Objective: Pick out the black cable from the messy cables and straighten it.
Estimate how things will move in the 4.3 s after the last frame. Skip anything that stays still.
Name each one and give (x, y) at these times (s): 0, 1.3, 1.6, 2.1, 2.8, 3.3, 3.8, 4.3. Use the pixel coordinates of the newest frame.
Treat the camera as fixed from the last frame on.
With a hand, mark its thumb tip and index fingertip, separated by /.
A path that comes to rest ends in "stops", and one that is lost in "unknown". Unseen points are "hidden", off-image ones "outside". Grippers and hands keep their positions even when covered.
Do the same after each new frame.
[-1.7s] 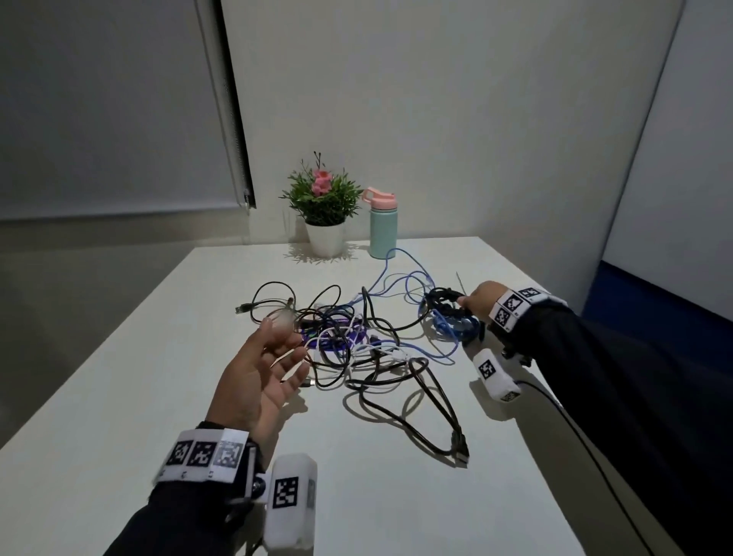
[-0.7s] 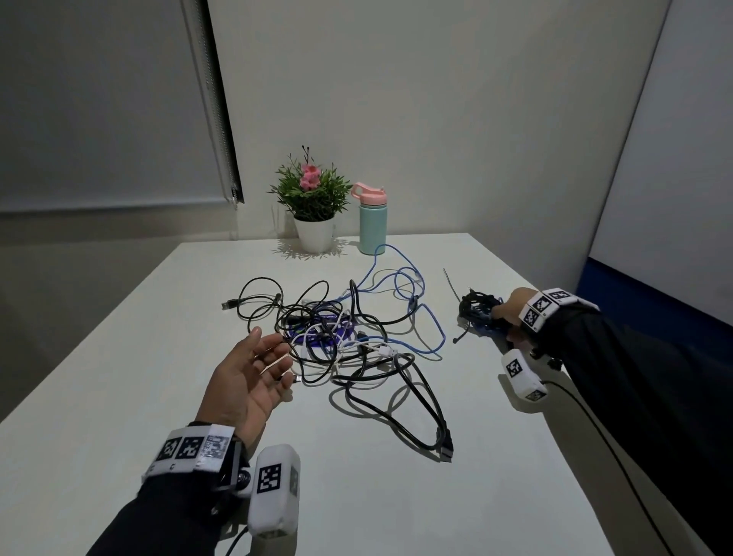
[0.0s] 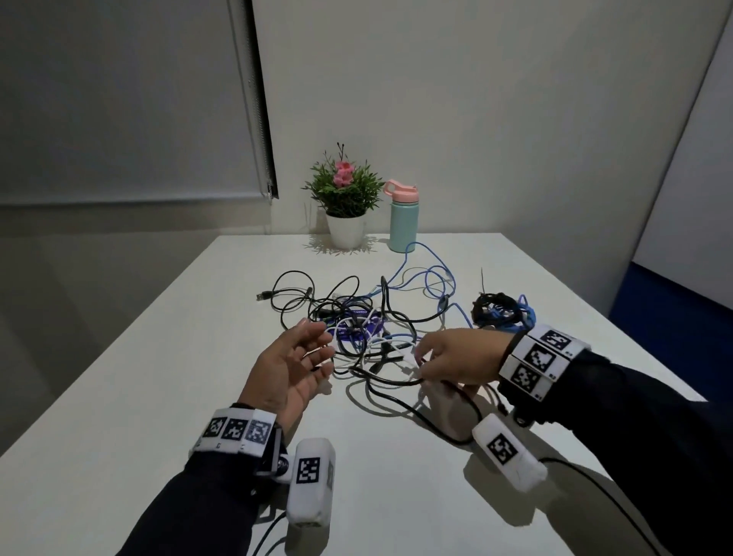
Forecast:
thick black HDMI cable: (418, 390) (365, 226) (358, 241) (340, 192) (316, 239) (353, 230) (383, 239) (345, 271)
left hand: (310, 322)/(327, 327) (288, 230)/(296, 232) (253, 230)/(265, 241) (286, 212)/(299, 224) (231, 201)/(240, 212) (267, 224)/(276, 235) (367, 261)/(365, 203) (367, 220)/(405, 203)
right hand: (416, 376)/(420, 367) (468, 183)/(456, 206) (478, 197)/(488, 230) (354, 320)/(343, 273) (365, 296)/(359, 287) (451, 198)/(439, 221) (392, 246)/(376, 246) (344, 314)/(340, 304)

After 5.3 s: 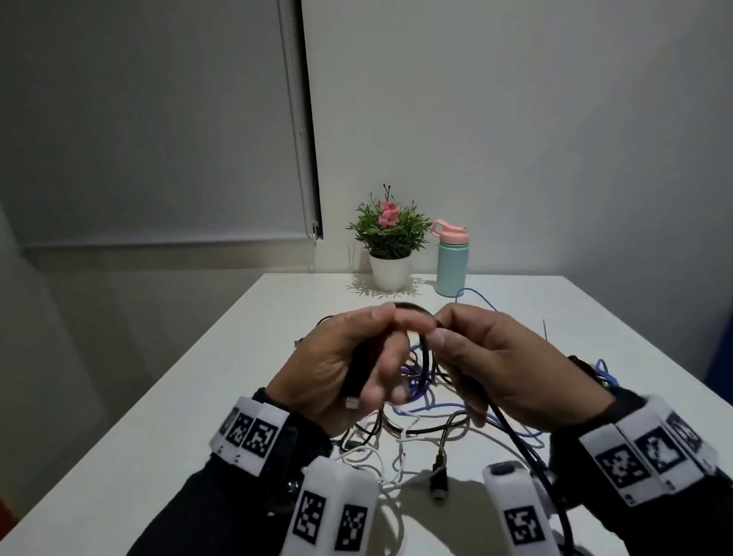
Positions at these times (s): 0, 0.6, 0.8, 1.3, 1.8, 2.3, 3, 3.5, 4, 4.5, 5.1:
thick black HDMI cable: (407, 332) (398, 340) (388, 346) (398, 313) (387, 310) (367, 324) (324, 345) (322, 371) (311, 357) (289, 352) (395, 322)
thick black HDMI cable: (441, 453) (441, 453) (441, 453) (441, 453) (441, 453) (441, 453) (441, 453) outside outside (364, 439) (394, 432)
tangle of thin black, white and blue cables: (401, 410) (401, 410) (401, 410) (401, 410) (401, 410) (401, 410) (401, 410) (401, 410) (401, 410) (374, 339) (407, 331)
left hand: (404, 307)/(432, 331) (419, 334)/(423, 299) (430, 357)/(380, 365) (371, 274)/(391, 290) (393, 310)/(394, 312) (383, 298)/(346, 343) (322, 308)/(301, 357) (321, 325)/(308, 374) (300, 316)/(286, 365) (273, 312)/(270, 361) (371, 266)/(375, 314)
right hand: (425, 338)/(429, 350) (430, 398)/(424, 369) (455, 408)/(432, 361) (410, 371)/(406, 369) (410, 353)/(406, 329) (420, 262)/(426, 277) (463, 249)/(474, 266) outside (437, 478)/(422, 471) (395, 388)/(418, 381) (418, 279)/(397, 275)

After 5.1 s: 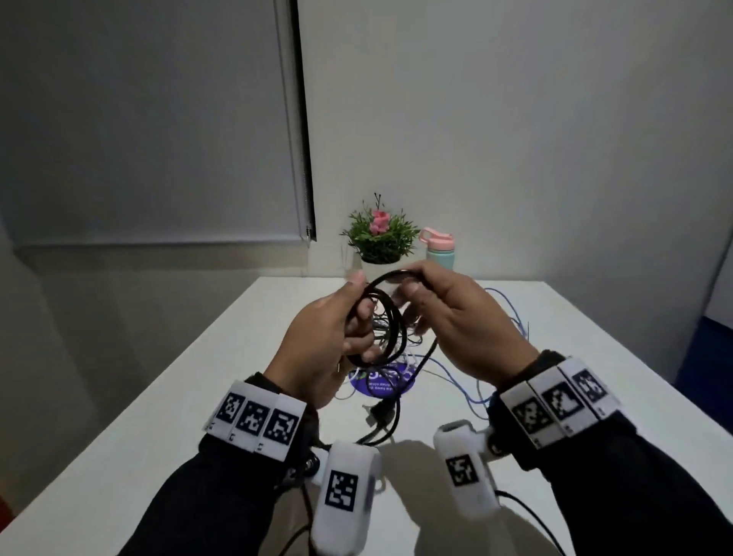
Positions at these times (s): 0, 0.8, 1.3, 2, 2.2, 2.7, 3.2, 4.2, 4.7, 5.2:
thick black HDMI cable: (383, 321) (391, 318) (397, 327) (407, 333) (410, 327) (322, 297) (392, 315) (374, 314) (379, 317) (385, 322)
left hand: (362, 271)/(365, 314) (366, 266)/(372, 305) (379, 274)/(379, 315) (387, 289)/(400, 320) (381, 287)/(403, 314) (275, 259)/(294, 283) (355, 277)/(369, 312) (343, 278)/(357, 271) (349, 279)/(355, 288) (361, 285)/(372, 281)
right hand: (403, 283)/(385, 279) (408, 316)/(392, 298) (454, 284)/(434, 292) (411, 303)/(383, 327) (386, 358)/(379, 328) (404, 375)/(393, 384) (390, 333)/(389, 331) (422, 320)/(422, 327) (442, 288)/(426, 301) (451, 288)/(433, 296)

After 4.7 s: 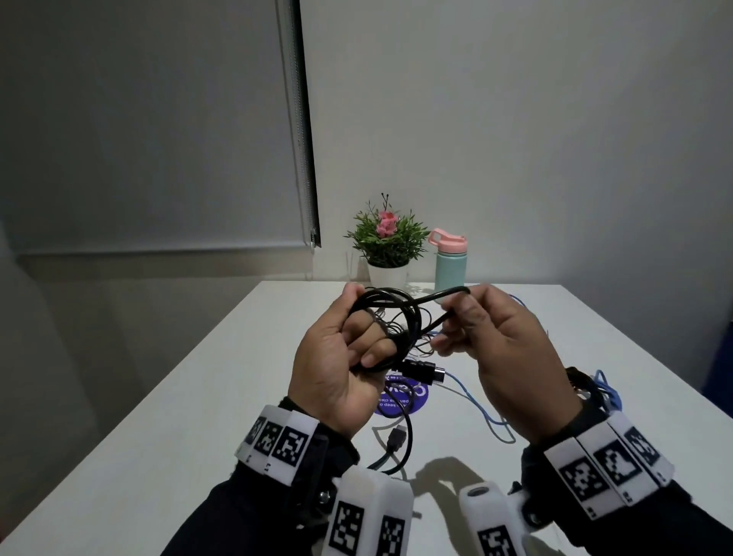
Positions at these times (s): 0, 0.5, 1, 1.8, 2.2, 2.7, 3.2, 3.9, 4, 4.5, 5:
thick black HDMI cable: (389, 329) (391, 335) (377, 346) (415, 348) (422, 335) (443, 375) (407, 355) (420, 361) (427, 372) (427, 369) (447, 363)
left hand: (355, 287)/(361, 297) (368, 294)/(380, 289) (371, 293)/(384, 305) (438, 340)/(434, 341) (407, 298)/(425, 319) (437, 331)/(438, 353) (412, 330)/(418, 336) (434, 379)/(423, 354) (433, 381)/(430, 357) (418, 357)/(421, 335) (424, 361)/(415, 340)
right hand: (461, 296)/(441, 311) (470, 296)/(450, 306) (429, 327)/(409, 339) (427, 368)/(423, 347) (415, 354)/(426, 319) (434, 362)/(427, 323) (432, 355)/(404, 334) (436, 366)/(422, 303) (433, 369)/(418, 330) (429, 355)/(447, 370) (442, 332)/(432, 337)

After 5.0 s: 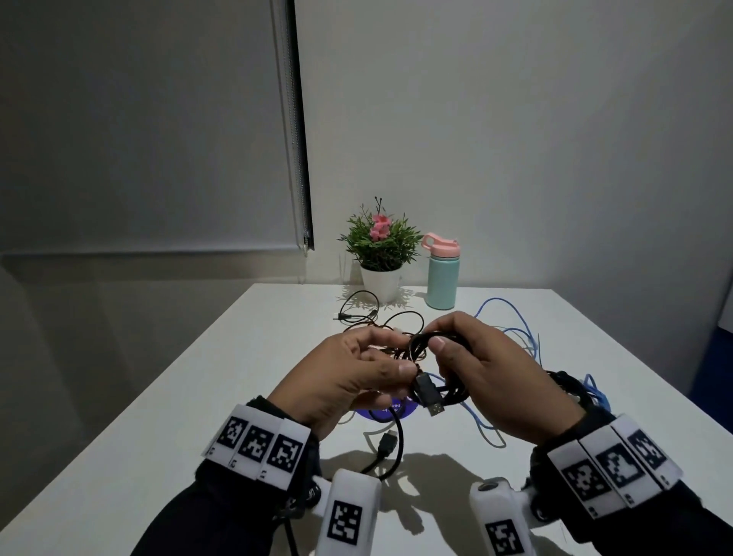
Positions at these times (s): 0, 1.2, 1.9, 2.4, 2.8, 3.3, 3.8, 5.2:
thick black HDMI cable: (436, 369) (434, 358) (430, 370) (562, 419) (610, 439) stops
thick black HDMI cable: (387, 447) (387, 447) (387, 447) (387, 447) (365, 461) (414, 356) (448, 343) (370, 349)
left hand: (414, 366)/(406, 344) (421, 359)/(408, 338) (406, 332)/(421, 359) (355, 308)/(361, 315) (359, 313)/(367, 316) (370, 352)/(370, 366) (398, 342)/(390, 335) (315, 281)/(302, 319)
right hand: (433, 337)/(423, 342) (434, 326)/(432, 331) (435, 348)/(425, 338) (558, 398)/(546, 392) (363, 432)/(384, 441) (519, 241)/(493, 258) (511, 263)/(496, 271) (468, 313)/(455, 286)

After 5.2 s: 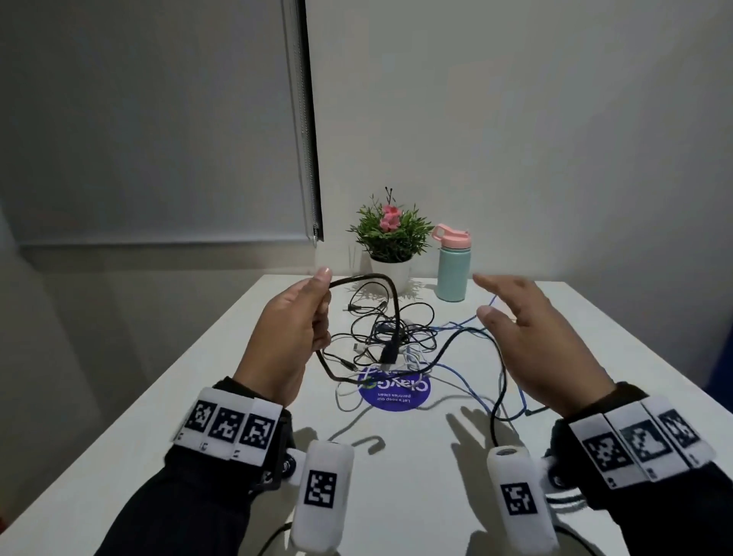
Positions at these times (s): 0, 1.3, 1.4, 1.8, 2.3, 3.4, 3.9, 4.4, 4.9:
thick black HDMI cable: (384, 338) (346, 333) (352, 326) (391, 345) (389, 330) (394, 348) (405, 361) (410, 360) (413, 349)
left hand: (328, 270)/(314, 308) (338, 260)/(357, 238) (346, 280)/(362, 265) (402, 288)/(451, 311) (375, 296)/(401, 296) (395, 324)/(361, 366) (391, 294)/(401, 332) (398, 299)/(394, 344) (392, 292)/(392, 332)
right hand: (483, 304)/(469, 276) (360, 413)/(383, 424) (382, 374)/(396, 386) (417, 328)/(414, 335) (428, 336)/(420, 339) (436, 334)/(416, 311) (416, 329)/(411, 329) (489, 281)/(479, 303) (477, 292)/(454, 305)

